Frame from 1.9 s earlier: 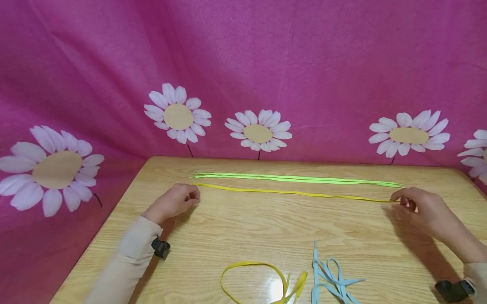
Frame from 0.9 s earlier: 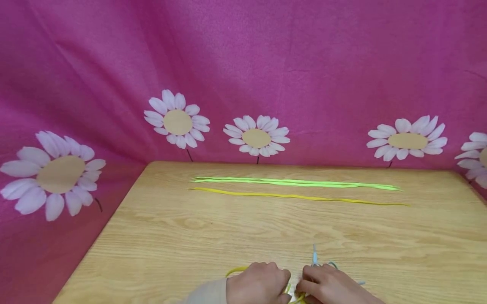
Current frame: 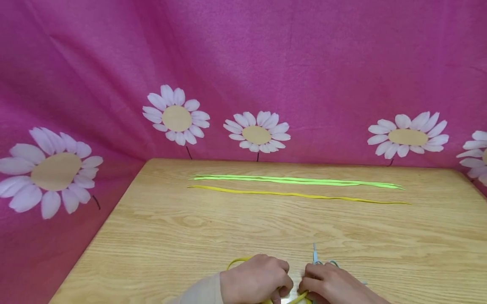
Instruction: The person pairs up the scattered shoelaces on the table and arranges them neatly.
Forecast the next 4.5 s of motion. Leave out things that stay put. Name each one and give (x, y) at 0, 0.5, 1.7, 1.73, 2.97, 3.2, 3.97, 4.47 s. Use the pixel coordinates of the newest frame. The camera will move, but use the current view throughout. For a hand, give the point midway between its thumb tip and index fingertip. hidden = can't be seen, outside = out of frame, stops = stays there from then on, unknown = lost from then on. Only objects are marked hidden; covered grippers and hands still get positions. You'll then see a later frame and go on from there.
yellow shoelace: (294, 299) (275, 298) (269, 258) (270, 260) (280, 257) (283, 252) (296, 221) (296, 212)
left hand: (282, 295) (269, 283) (256, 247) (256, 249) (203, 204) (183, 198) (172, 202) (181, 194)
right hand: (300, 289) (301, 290) (314, 279) (314, 279) (359, 268) (378, 259) (431, 232) (417, 217)

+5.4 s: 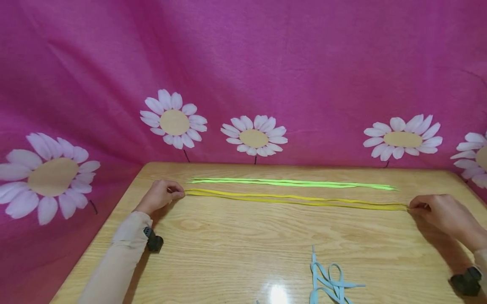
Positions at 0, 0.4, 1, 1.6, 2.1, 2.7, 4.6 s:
light blue shoelace: (326, 282) (326, 282) (326, 282) (326, 282) (326, 282) (326, 282) (313, 278)
left hand: (190, 192) (191, 191) (190, 192) (190, 191) (189, 191) (188, 195) outside
right hand: (407, 208) (404, 206) (403, 203) (402, 202) (402, 201) (407, 206) (335, 257)

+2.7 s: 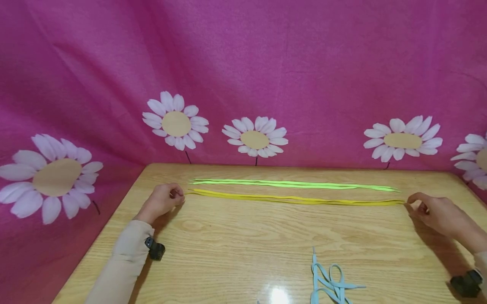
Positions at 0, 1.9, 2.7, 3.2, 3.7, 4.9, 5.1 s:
light blue shoelace: (326, 283) (314, 278) (288, 268) (286, 230) (281, 249) (315, 236) (307, 236)
left hand: (190, 196) outside (185, 243) (166, 236) (192, 247) (192, 223) (198, 205)
right hand: (407, 206) (336, 257) (376, 229) (409, 215) (362, 248) unknown

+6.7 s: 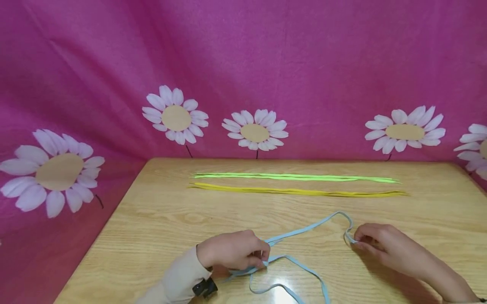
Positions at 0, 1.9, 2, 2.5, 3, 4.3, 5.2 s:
light blue shoelace: (304, 230) (305, 204) (305, 204) (303, 205) (302, 204) (302, 204) (300, 208)
left hand: (264, 260) (190, 193) (190, 193) (189, 196) (187, 194) (191, 197) (187, 198)
right hand: (354, 241) (425, 208) (425, 205) (421, 209) (419, 210) (415, 210) (420, 214)

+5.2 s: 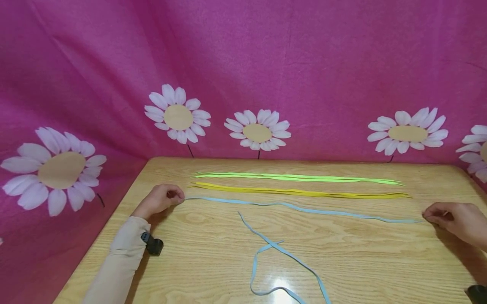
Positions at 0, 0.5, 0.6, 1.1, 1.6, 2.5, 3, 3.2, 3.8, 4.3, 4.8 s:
light blue shoelace: (314, 274) (314, 274) (314, 274) (314, 274) (314, 274) (318, 277) (300, 298) (300, 298) (294, 298) (285, 298) (292, 296)
left hand: (189, 197) (189, 196) (189, 196) (189, 199) (210, 198) (244, 226) (256, 239) (268, 248) (272, 233) (266, 234) (235, 210)
right hand: (422, 215) (407, 218) (409, 219) (413, 216) (395, 209) (277, 239) (282, 237) (275, 235) (264, 255) (265, 253) (303, 224)

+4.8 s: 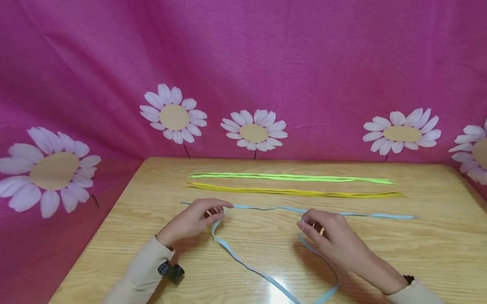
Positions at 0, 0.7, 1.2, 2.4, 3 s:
light blue shoelace: (289, 296) (283, 288) (281, 284) (294, 226) (297, 220)
left hand: (232, 210) (198, 210) (192, 207) (175, 197) (183, 201)
right hand: (300, 224) (360, 211) (376, 211) (417, 207) (417, 218)

